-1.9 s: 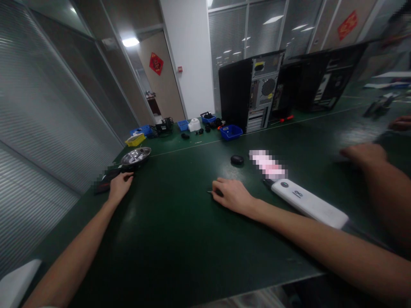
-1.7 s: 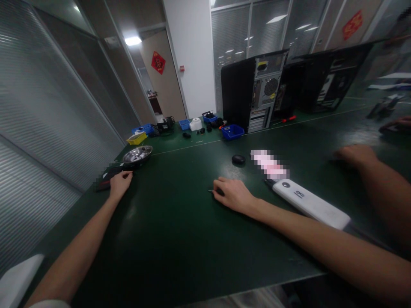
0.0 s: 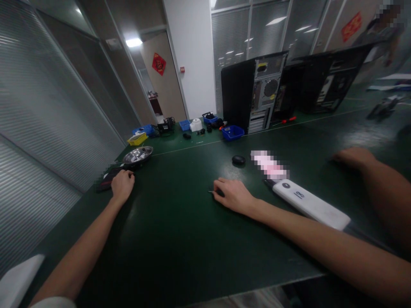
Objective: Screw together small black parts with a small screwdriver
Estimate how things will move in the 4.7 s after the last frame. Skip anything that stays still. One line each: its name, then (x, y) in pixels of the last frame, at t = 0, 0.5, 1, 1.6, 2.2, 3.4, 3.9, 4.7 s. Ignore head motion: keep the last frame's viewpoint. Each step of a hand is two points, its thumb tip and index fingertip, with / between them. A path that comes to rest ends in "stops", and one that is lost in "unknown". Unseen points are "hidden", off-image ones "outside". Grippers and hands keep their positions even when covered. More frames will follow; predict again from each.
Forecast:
small black plastic housing: (130, 176) (130, 176) (169, 174) (197, 198) (196, 199) (197, 199) (199, 199) (129, 176)
left hand: (133, 175)/(133, 175) (133, 175)/(134, 175) (170, 175)/(174, 173) (202, 201)/(204, 194) (201, 200)/(205, 197) (201, 200)/(209, 190) (200, 201)/(208, 196) (133, 176)/(133, 174)

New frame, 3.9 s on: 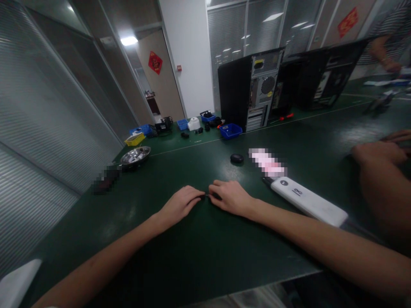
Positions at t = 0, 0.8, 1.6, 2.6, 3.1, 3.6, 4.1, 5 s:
small black plastic housing: (197, 198) (127, 177) (126, 178) (127, 177) (128, 177) (148, 176) (186, 197) (188, 201)
left hand: (199, 201)/(207, 195) (131, 176)/(131, 174) (129, 176)/(131, 174) (129, 177)/(131, 175) (130, 176)/(133, 175) (152, 176)/(156, 174) (189, 198)/(194, 191) (192, 203)/(199, 199)
right hand: (212, 197)/(213, 196) (213, 196)/(214, 195) (212, 196)/(214, 195) (212, 196)/(214, 195) (211, 195)/(213, 194) (210, 195)/(213, 195) (206, 197)/(208, 197) (204, 201)/(206, 202)

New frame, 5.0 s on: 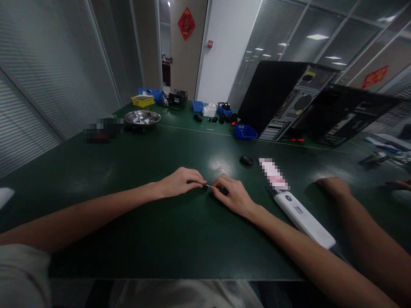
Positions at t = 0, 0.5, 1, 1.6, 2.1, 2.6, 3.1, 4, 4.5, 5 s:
small black plastic housing: (198, 184) (200, 187) (197, 184) (202, 187) (174, 153) (138, 138) (136, 137) (198, 183) stops
left hand: (202, 187)/(209, 186) (202, 190)/(211, 187) (200, 185)/(214, 179) (203, 189)/(212, 189) (177, 156)/(180, 152) (143, 140)/(144, 136) (141, 139)/(144, 137) (203, 188)/(207, 183) (203, 190)/(208, 186) (203, 190)/(210, 187)

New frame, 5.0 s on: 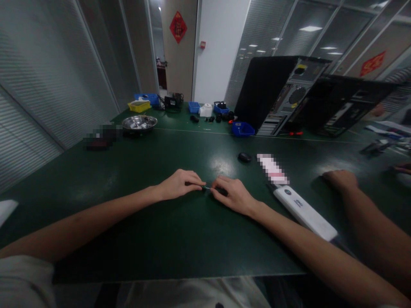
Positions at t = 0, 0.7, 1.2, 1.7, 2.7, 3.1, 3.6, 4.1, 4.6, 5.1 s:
small screwdriver: (216, 190) (217, 184) stops
small black plastic housing: (196, 185) (196, 186) (191, 187) (197, 189) (132, 143) stops
left hand: (201, 190)/(208, 187) (202, 190)/(209, 183) (197, 191)/(198, 188) (205, 194)/(204, 189) (137, 143)/(138, 141) stops
right hand: (213, 191)/(213, 191) (214, 186)/(215, 187) stops

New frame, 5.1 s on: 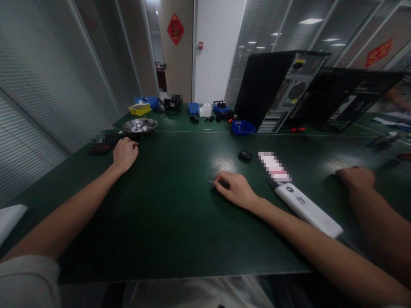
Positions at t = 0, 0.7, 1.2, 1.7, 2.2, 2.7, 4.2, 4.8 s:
small black plastic housing: (134, 146) (137, 147) (196, 185) (197, 186) (199, 185) (198, 188) (193, 175) (138, 146)
left hand: (138, 146)/(138, 145) (145, 147)/(144, 147) (203, 191)/(202, 190) (203, 191)/(207, 187) (202, 189)/(208, 187) (202, 190)/(209, 188) (192, 176)/(201, 169) (142, 147)/(143, 144)

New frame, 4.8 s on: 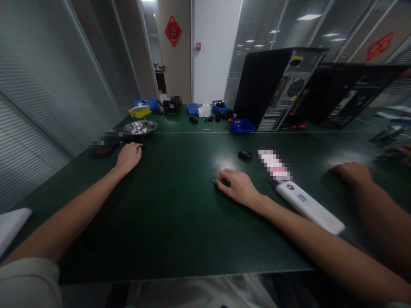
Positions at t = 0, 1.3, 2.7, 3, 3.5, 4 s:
small screwdriver: (222, 181) (222, 182) (222, 182) (220, 184) (218, 189) (218, 190)
small black plastic housing: (138, 148) (134, 148) (194, 181) (197, 185) stops
left hand: (142, 149)/(143, 145) (138, 148)/(141, 146) (197, 182)/(197, 181) (203, 187)/(203, 187) (204, 194)/(207, 189) (204, 193)/(205, 190)
right hand: (218, 182)/(221, 184) (218, 183)/(221, 184) (218, 183)/(220, 183) (216, 186)/(217, 187) (215, 192)/(216, 193) (216, 192)/(217, 194)

